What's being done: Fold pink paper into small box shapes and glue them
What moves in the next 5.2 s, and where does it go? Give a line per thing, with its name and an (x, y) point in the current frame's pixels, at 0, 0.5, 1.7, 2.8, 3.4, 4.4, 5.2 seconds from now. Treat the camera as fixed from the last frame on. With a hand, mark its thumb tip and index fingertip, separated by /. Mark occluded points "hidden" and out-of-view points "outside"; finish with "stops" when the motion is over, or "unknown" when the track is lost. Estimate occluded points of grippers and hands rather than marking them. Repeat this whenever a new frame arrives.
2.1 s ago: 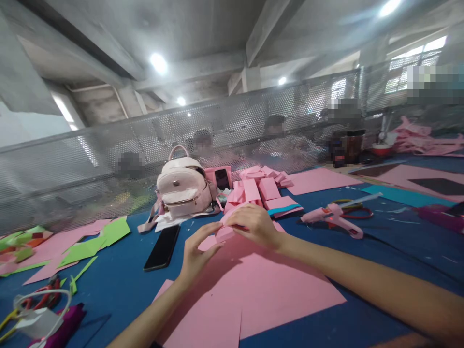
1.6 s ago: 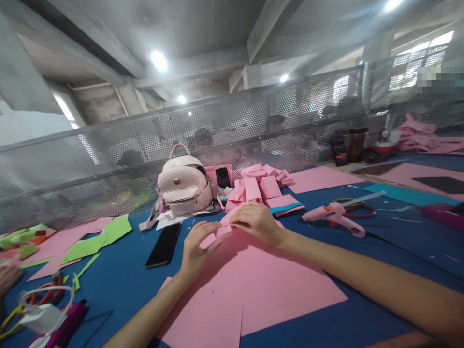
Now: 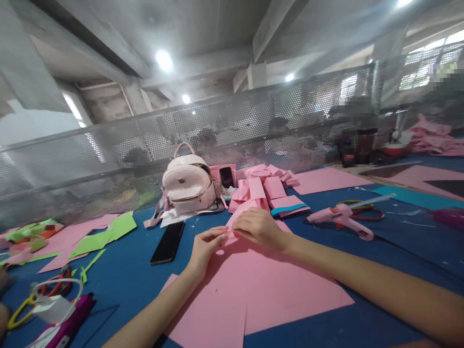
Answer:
right hand: (234, 228)/(233, 232) (234, 228)/(233, 232) (235, 225)/(231, 232) (232, 228)/(234, 235) (232, 228)/(233, 233) (228, 233)/(227, 236) (228, 235)/(228, 239)

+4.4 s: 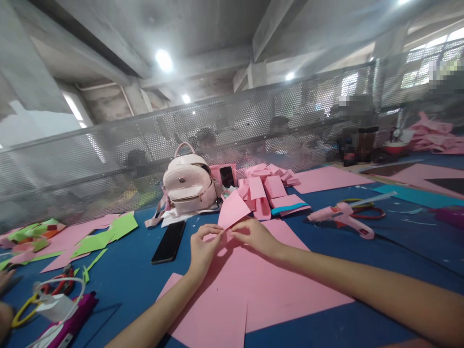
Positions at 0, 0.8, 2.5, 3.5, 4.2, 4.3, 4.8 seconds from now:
left hand: (224, 231)/(222, 236) (230, 234)/(232, 235) (227, 233)/(231, 233) (232, 240)/(233, 228) (231, 238)/(234, 229) (231, 237)/(231, 221) (234, 241)/(210, 211)
right hand: (229, 232)/(228, 235) (229, 234)/(228, 239) (233, 228)/(231, 238) (233, 225)/(241, 236) (231, 232)/(234, 237) (231, 235)/(232, 238) (232, 241)/(230, 242)

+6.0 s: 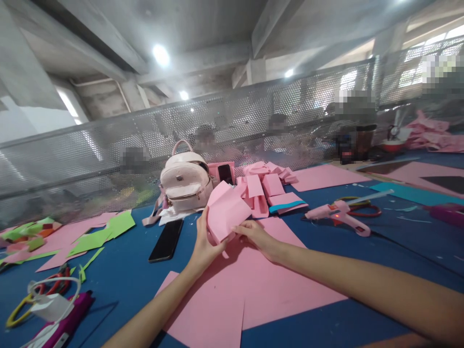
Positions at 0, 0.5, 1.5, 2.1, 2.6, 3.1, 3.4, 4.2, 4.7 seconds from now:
folded pink paper piece: (227, 211) (226, 213) (240, 214) (238, 211) (237, 214) (235, 215) (240, 213) stops
left hand: (228, 235)/(209, 207) (227, 233)/(207, 207) (223, 229)/(224, 229) (231, 233)/(229, 228) (230, 233)/(230, 222) (235, 242)/(230, 221) (228, 238)/(237, 232) (225, 233)/(238, 231) (225, 232)/(237, 230)
right hand: (228, 229)/(233, 236) (229, 226)/(234, 235) (234, 222)/(242, 232) (236, 220)/(241, 225) (237, 218)/(238, 220) (236, 219)/(236, 221) (237, 222)/(244, 235) (237, 216)/(241, 242) (237, 215)/(243, 244)

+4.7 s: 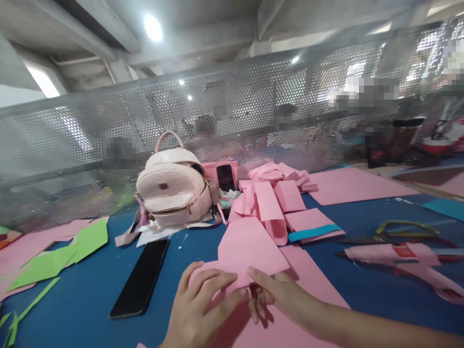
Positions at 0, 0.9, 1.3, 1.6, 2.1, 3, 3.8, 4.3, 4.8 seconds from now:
folded pink paper piece: (250, 251) (252, 263) (249, 264) (246, 263) (243, 259) (241, 313) (251, 301) (247, 326) (247, 326)
left hand: (225, 297)/(246, 290) (240, 305)/(244, 297) (236, 300)/(243, 300) (233, 297)/(241, 300) (228, 297)/(236, 302) (236, 306)/(243, 323) (239, 318)/(246, 313) (239, 317)/(232, 344) outside/(247, 305)
right hand: (246, 263)/(254, 312) (239, 282)/(255, 337) (231, 310)/(246, 333) (236, 306)/(242, 326) (236, 301)/(240, 313) (243, 313)/(250, 316) (253, 298)/(262, 308) (258, 318)/(251, 322) (249, 300)/(256, 311)

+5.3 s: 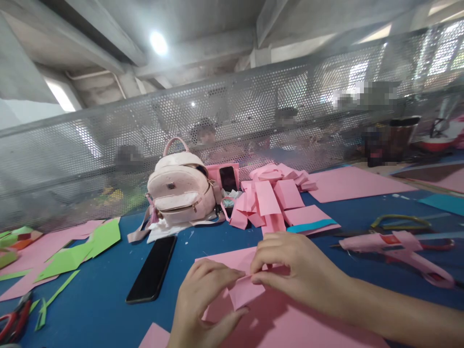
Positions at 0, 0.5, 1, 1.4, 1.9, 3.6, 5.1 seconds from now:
folded pink paper piece: (246, 288) (248, 282) (248, 288) (248, 293) (249, 301) (245, 253) (245, 335)
left hand: (247, 305)/(245, 277) (237, 294)/(240, 276) (248, 321)/(236, 286) (239, 327)/(244, 287) outside/(245, 290) (224, 265)/(226, 247) (253, 295)/(226, 316)
right hand: (251, 273)/(257, 283) (256, 272)/(264, 283) (256, 280)/(264, 290) (253, 285)/(263, 294) (253, 290)/(262, 298) unknown

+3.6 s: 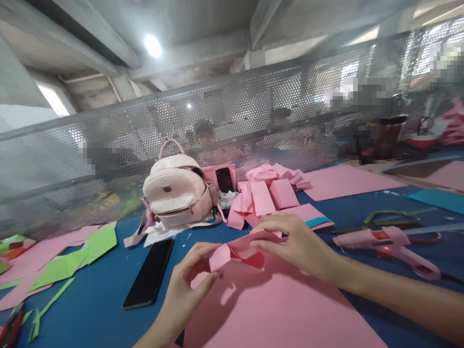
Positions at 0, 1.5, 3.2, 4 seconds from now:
folded pink paper piece: (241, 253) (242, 335) (263, 313) (249, 297)
left hand: (220, 267)/(222, 248) (249, 295)/(223, 317) unknown

